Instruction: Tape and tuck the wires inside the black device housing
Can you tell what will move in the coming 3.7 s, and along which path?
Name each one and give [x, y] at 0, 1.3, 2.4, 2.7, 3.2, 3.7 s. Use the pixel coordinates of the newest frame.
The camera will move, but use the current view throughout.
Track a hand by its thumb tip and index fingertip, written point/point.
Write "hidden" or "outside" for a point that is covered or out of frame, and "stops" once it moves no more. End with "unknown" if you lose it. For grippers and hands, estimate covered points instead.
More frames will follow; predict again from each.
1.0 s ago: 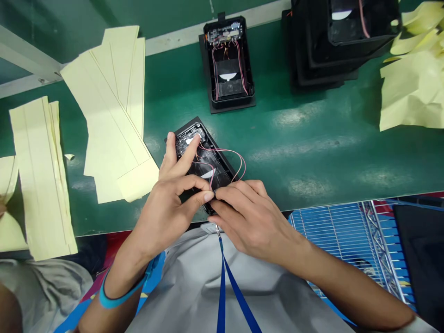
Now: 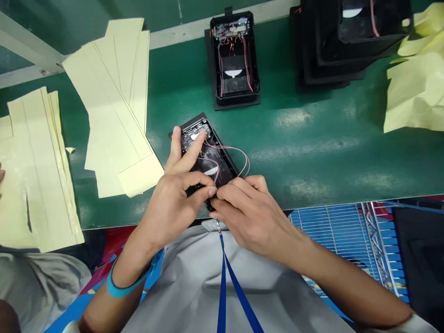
right hand: [214, 209]/[218, 208] [207, 217]/[211, 199] [215, 207]/[210, 202] [214, 207]/[210, 202] [229, 191]/[218, 186] [224, 189]/[218, 186]

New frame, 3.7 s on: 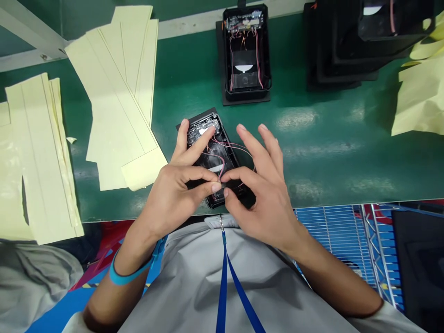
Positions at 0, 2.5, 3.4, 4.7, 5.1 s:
left hand: [222, 182]/[222, 187] [204, 173]/[207, 179] [204, 191]/[190, 141] [206, 197]/[189, 152] [205, 198]/[191, 165]
right hand: [230, 186]/[224, 182] [214, 162]/[225, 171] [208, 174]/[215, 183] [206, 182]/[219, 189] [207, 183]/[217, 190]

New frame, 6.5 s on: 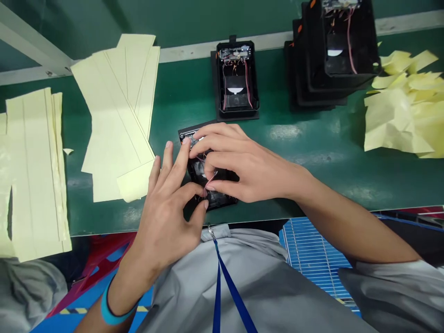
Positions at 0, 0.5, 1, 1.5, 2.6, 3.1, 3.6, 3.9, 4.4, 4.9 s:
left hand: [206, 200]/[204, 196] [206, 198]/[208, 194] [206, 198]/[206, 193] [201, 198]/[205, 197] [211, 195]/[209, 195] [206, 199]/[207, 199] [211, 200]/[207, 203] [215, 193]/[207, 195] [210, 186]/[202, 190] [205, 178]/[201, 183]
right hand: [209, 183]/[214, 181] [210, 174]/[212, 178] [212, 174]/[214, 179] [221, 184]/[211, 183] [228, 213]/[213, 209] [237, 213]/[221, 213] [229, 218]/[216, 211] [226, 223]/[214, 211] [226, 222]/[213, 207] [223, 223]/[213, 202]

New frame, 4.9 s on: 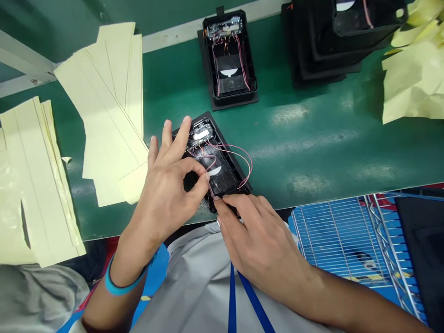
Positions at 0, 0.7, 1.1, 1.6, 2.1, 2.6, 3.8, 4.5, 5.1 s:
left hand: [204, 173]/[201, 179] [200, 166]/[201, 171] [198, 168]/[201, 175] [197, 168]/[201, 176] [197, 169]/[201, 176] [197, 169]/[201, 176] [197, 168]/[201, 174] [198, 167]/[201, 174] [202, 167]/[203, 172]
right hand: [228, 217]/[216, 197] [222, 225]/[216, 199] [204, 232]/[214, 204] [197, 232]/[212, 207] [226, 219]/[212, 202] [229, 220]/[211, 201] [224, 216]/[212, 206] [228, 218]/[214, 213] [226, 216]/[214, 214]

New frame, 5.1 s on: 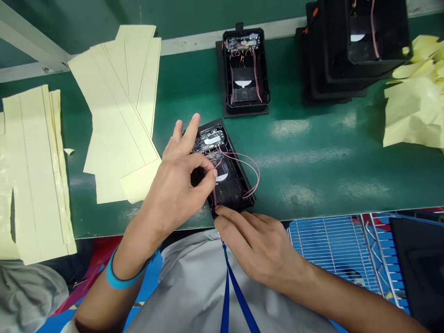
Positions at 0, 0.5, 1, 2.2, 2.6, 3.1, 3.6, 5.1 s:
left hand: [211, 171]/[210, 177] [208, 171]/[208, 177] [207, 171]/[208, 176] [214, 171]/[211, 178] [219, 167]/[209, 175] [217, 172]/[211, 179] [213, 170]/[209, 174] [205, 170]/[204, 173]
right hand: [232, 224]/[219, 220] [237, 225]/[224, 229] [235, 225]/[224, 229] [231, 227]/[225, 232] [229, 227]/[225, 233] [231, 225]/[225, 233] [230, 226]/[225, 233] [228, 236]/[225, 231]

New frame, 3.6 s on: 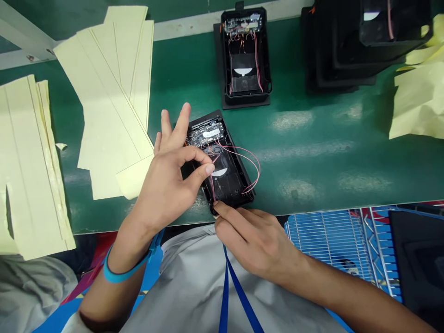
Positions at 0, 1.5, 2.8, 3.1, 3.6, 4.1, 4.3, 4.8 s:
right hand: [228, 221]/[224, 228] [226, 231]/[223, 226] [228, 219]/[226, 206] [213, 220]/[220, 205] [222, 217]/[217, 207] [233, 224]/[223, 216] [234, 223]/[223, 219] [230, 222]/[225, 227]

